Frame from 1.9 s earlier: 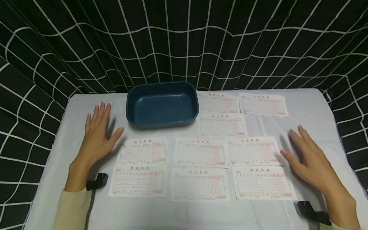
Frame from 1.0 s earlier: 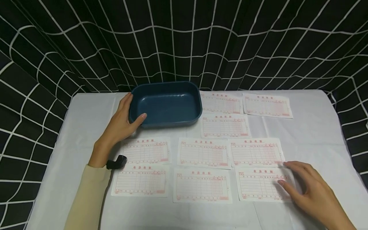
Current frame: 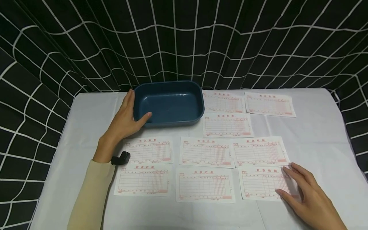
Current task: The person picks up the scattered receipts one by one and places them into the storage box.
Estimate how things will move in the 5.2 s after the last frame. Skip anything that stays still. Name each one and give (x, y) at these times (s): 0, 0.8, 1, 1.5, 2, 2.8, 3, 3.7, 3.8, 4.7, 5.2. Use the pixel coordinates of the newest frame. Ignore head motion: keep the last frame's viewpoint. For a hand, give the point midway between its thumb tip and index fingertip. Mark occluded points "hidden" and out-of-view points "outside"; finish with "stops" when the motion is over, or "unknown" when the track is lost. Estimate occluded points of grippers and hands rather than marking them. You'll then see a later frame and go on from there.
white receipt with red print: (270, 183) (271, 184) (271, 184) (271, 186) (271, 180) (253, 150) (243, 136) (205, 109) (199, 107) (174, 108) (170, 113)
right hand: (279, 174) (285, 178) (286, 178) (286, 182) (292, 178) (278, 143) (267, 134) (230, 105) (224, 103) (196, 98) (204, 96)

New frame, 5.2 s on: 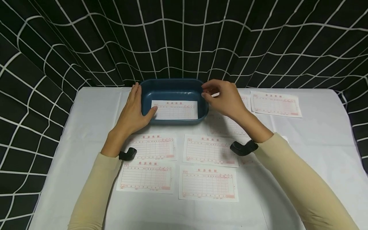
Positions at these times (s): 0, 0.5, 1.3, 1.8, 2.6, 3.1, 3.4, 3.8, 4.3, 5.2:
white receipt with red print: (250, 157) (250, 157) (250, 157) (250, 157) (250, 157) (262, 152) (263, 151) (262, 151) (266, 150) (264, 133)
right hand: (209, 94) (234, 112) (262, 136) (269, 141) (271, 141) (274, 141) (277, 141) (279, 144) (286, 147) (289, 131)

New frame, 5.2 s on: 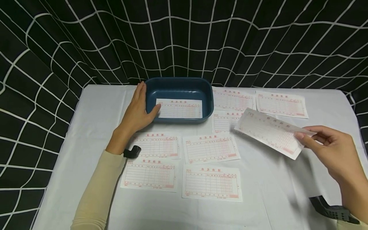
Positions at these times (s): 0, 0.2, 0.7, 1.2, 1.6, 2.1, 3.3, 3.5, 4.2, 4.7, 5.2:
white receipt with red print: (271, 133) (265, 122) (229, 107) (201, 97) (188, 101) (185, 103) (175, 104) stops
right hand: (295, 132) (290, 124) (256, 108) (228, 95) (215, 95) (212, 91) (230, 125) (230, 130) (228, 140) stops

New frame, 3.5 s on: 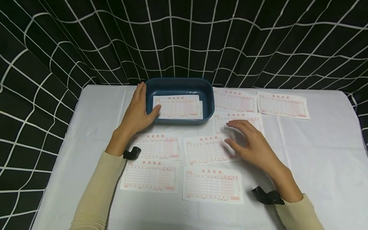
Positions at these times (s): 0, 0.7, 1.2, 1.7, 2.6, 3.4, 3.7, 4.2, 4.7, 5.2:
white receipt with red print: (211, 149) (211, 149) (211, 149) (210, 151) (211, 151) (215, 147) (216, 143) (218, 143) (217, 124) (204, 106)
right hand: (231, 131) (229, 141) (228, 143) (228, 141) (229, 142) (236, 143) (240, 141) (242, 138) (243, 122) (231, 103)

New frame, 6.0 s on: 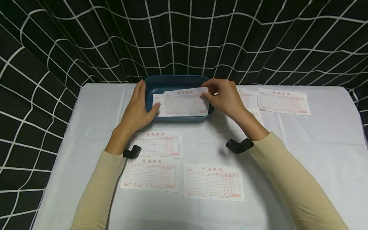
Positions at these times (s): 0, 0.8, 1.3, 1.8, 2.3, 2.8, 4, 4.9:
white receipt with red print: (186, 102) (176, 105) stops
right hand: (208, 93) (232, 94) (238, 104) (238, 118) (237, 140) (236, 162) (234, 176) (237, 177)

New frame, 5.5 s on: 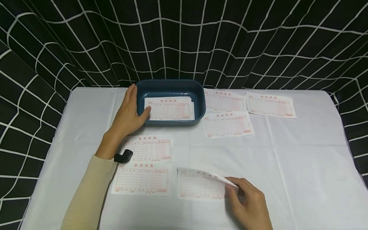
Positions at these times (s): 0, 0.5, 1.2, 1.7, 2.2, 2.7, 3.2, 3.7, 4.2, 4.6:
white receipt with red print: (205, 184) (208, 181) (210, 175) (210, 167) (213, 145) (206, 115) (187, 103) (179, 104) (168, 109) (168, 109)
right hand: (230, 177) (236, 179) (239, 175) (239, 163) (242, 146) (236, 118) (216, 100) (203, 96) (218, 93) (221, 107)

